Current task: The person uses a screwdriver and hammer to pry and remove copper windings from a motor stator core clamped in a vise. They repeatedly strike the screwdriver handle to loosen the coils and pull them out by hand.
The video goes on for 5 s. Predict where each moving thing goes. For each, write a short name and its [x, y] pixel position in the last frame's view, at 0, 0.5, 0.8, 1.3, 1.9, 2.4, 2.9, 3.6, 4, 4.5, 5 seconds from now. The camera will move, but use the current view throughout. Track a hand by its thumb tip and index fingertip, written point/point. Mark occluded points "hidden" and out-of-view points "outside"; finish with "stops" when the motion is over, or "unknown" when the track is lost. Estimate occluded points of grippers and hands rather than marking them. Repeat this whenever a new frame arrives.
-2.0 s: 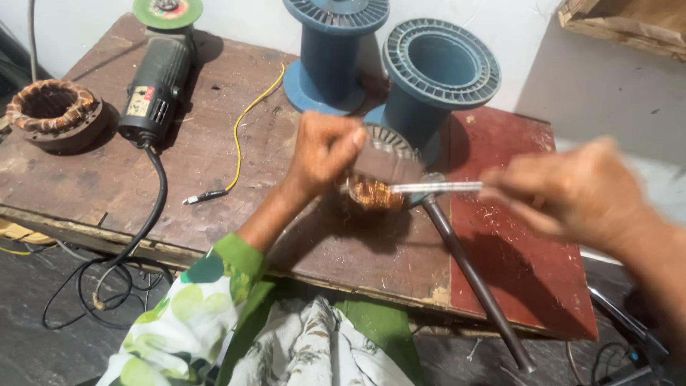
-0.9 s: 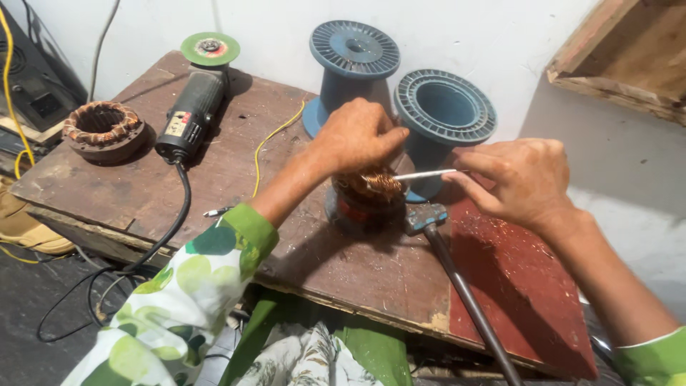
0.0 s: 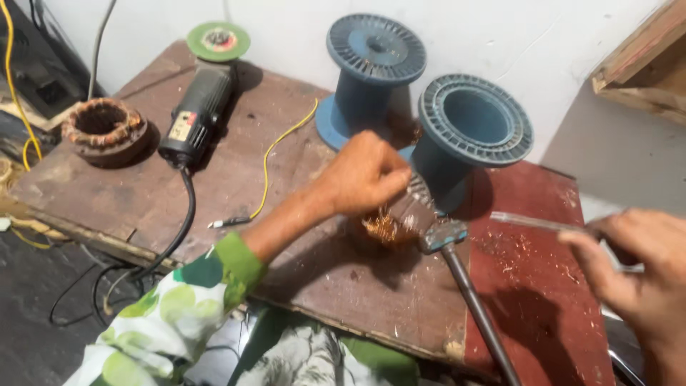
motor stator with loose copper windings: [394, 210] [392, 203] [396, 189] [398, 197] [404, 205] [419, 200] [408, 194] [412, 196] [408, 164] [412, 185] [410, 170]
green-handled screwdriver: [573, 228] [410, 227] [417, 245] [460, 276] [502, 217] [485, 224] [455, 253] hidden hidden [446, 222] [413, 231]
left hand: [403, 175]/[384, 182] [406, 161]/[393, 171] [398, 144]/[381, 164] [397, 157]/[385, 181] [423, 157]/[409, 179] [432, 158]/[415, 176] [405, 144]/[384, 175] [426, 135]/[406, 160] [428, 97]/[408, 131] [418, 137]/[412, 152] [424, 118]/[402, 149]
right hand: [551, 233]/[576, 234] [396, 232]/[412, 202] [406, 245]/[394, 236] [430, 276]/[445, 232] [556, 245]/[511, 206] [496, 239]/[512, 231] [449, 242]/[443, 255] [445, 214]/[443, 236] [460, 266]/[498, 295] [434, 219]/[441, 199] [399, 221]/[412, 224]

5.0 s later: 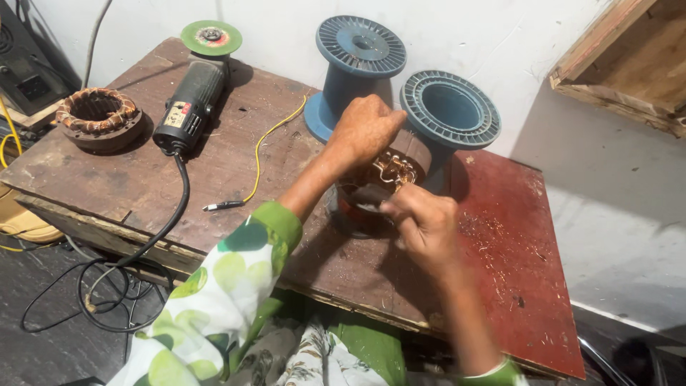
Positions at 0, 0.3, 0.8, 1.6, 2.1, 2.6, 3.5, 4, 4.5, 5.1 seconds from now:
motor stator with loose copper windings: [394, 160] [394, 160] [393, 170] [389, 181] [390, 184] [394, 193] [393, 189] [391, 188] [397, 175] [403, 165]
green-handled screwdriver: [399, 212] [390, 212] [463, 193] [475, 209] [476, 184] [447, 223] [445, 185] [449, 172] [453, 189] [416, 212]
left hand: [406, 111]/[387, 141] [406, 108]/[388, 141] [411, 110]/[386, 144] [405, 133]/[376, 159] [403, 136]/[379, 165] [401, 149]/[375, 169] [404, 147]/[378, 171] [401, 142]/[371, 165] [409, 123]/[397, 146] [403, 113]/[391, 141]
right hand: [385, 203]/[397, 207] [379, 205]/[399, 208] [439, 201]/[416, 224] [485, 219]/[511, 220] [475, 198]/[502, 189] [438, 223]/[440, 225] [441, 182]/[470, 161] [441, 142]/[458, 156] [461, 207]/[463, 195] [415, 223]/[421, 204]

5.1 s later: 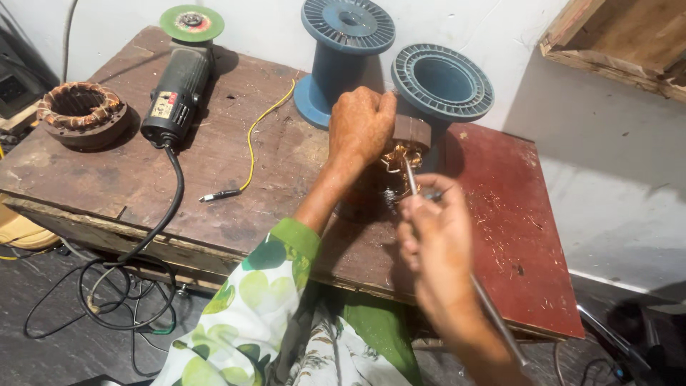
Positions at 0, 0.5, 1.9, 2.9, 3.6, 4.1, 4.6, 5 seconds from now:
motor stator with loose copper windings: [397, 143] [394, 156] [386, 143] [395, 168] [390, 160] [378, 162] [383, 159] [381, 143]
green-handled screwdriver: [413, 188] [424, 204] [449, 114] [447, 147] [436, 126] [403, 172] [472, 127] [408, 146]
left hand: [393, 89]/[383, 119] [407, 103]/[386, 129] [401, 89]/[382, 125] [418, 127]/[393, 148] [413, 120]/[389, 146] [400, 112]/[381, 133] [406, 106]/[393, 120] [409, 87]/[402, 100]
right hand: [412, 199]/[417, 180] [412, 217]/[430, 169] outside/[527, 55] [491, 42]/[501, 79] outside/[445, 36] [452, 87]/[449, 92] [569, 59]/[552, 44] [442, 98]/[437, 85]

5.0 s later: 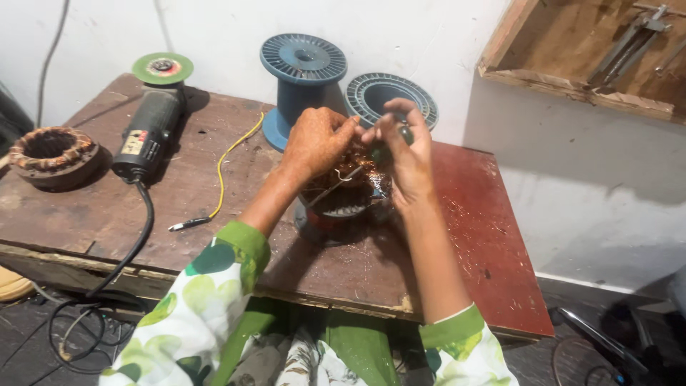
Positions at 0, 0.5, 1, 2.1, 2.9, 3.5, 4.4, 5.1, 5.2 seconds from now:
motor stator with loose copper windings: [343, 166] [350, 175] [349, 183] [354, 192] [357, 197] [354, 182] [342, 174] [353, 164] [355, 163]
green-handled screwdriver: [364, 166] [403, 135] [371, 182] [374, 193] [375, 196] [382, 171] [400, 200] [408, 169] [414, 182]
left hand: [361, 114]/[359, 126] [360, 130]/[351, 143] [362, 138]/[353, 150] [367, 148]/[357, 156] [369, 149]/[360, 154] [365, 135]/[355, 141] [359, 126]/[347, 147] [374, 122]/[355, 136] [374, 119]/[354, 136]
right hand: [387, 121]/[386, 111] [402, 103]/[423, 76] [418, 131]/[394, 141] [411, 135]/[393, 154] [406, 139]/[393, 159] [416, 127]/[403, 143] [453, 207]/[443, 231] [409, 132]/[413, 167] [428, 147]/[425, 178]

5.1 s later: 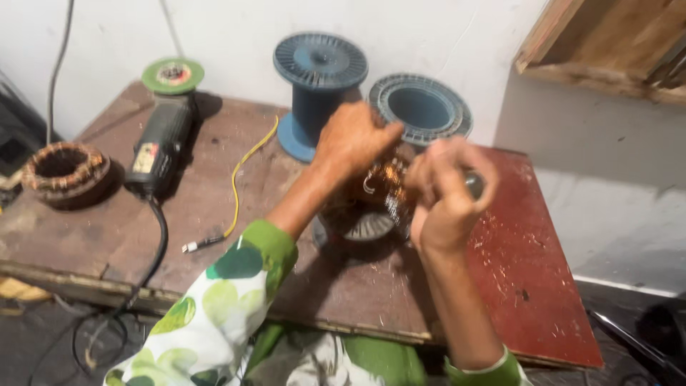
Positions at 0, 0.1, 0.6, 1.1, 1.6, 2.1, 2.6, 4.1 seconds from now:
motor stator with loose copper windings: [373, 172] [375, 171] [365, 185] [368, 190] [368, 190] [367, 195] [367, 207] [367, 184]
green-handled screwdriver: [439, 188] [446, 203] [433, 130] [457, 135] [450, 128] [441, 144] [426, 141] [474, 253]
left hand: [397, 126]/[375, 141] [397, 123]/[374, 140] [391, 132]/[381, 151] [388, 133]/[378, 154] [391, 133]/[380, 154] [393, 140]/[382, 160] [395, 159]/[379, 179] [385, 125]/[370, 153]
right hand: [442, 146]/[445, 185] [464, 164]/[458, 198] [470, 23]/[472, 60] [547, 13]/[510, 61] [527, 18]/[495, 61] [502, 52]/[479, 85] [450, 58]/[445, 86] [395, 185]/[409, 179]

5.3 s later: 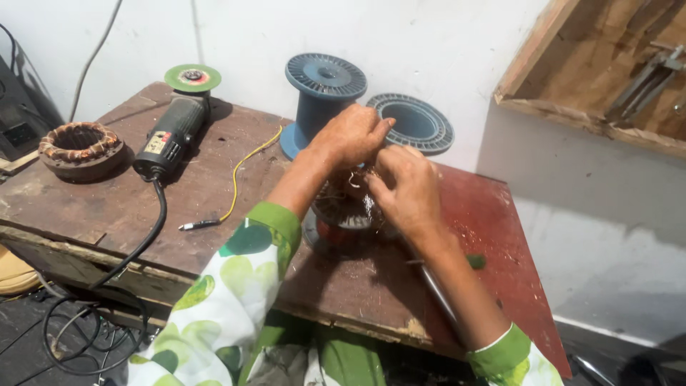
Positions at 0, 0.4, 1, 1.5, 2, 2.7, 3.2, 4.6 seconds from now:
motor stator with loose copper windings: [354, 175] [357, 165] [362, 173] [363, 173] [368, 176] [366, 179] [354, 171] [373, 189]
green-handled screwdriver: [456, 262] [456, 262] [456, 262] [456, 262] [456, 262] [456, 262] [463, 268] [473, 153]
left hand: [402, 116]/[377, 136] [398, 112]/[377, 137] [394, 114]/[371, 144] [386, 120]/[369, 143] [381, 120]/[368, 148] [385, 119]/[367, 143] [363, 105]/[360, 137] [394, 138]/[374, 166]
right hand: [369, 177]/[384, 176] [372, 177]/[385, 176] [377, 210]/[379, 209] [374, 190]/[379, 159] [380, 185]/[396, 169] [392, 196]/[403, 180] [489, 269]/[485, 256] [499, 149]/[483, 140]

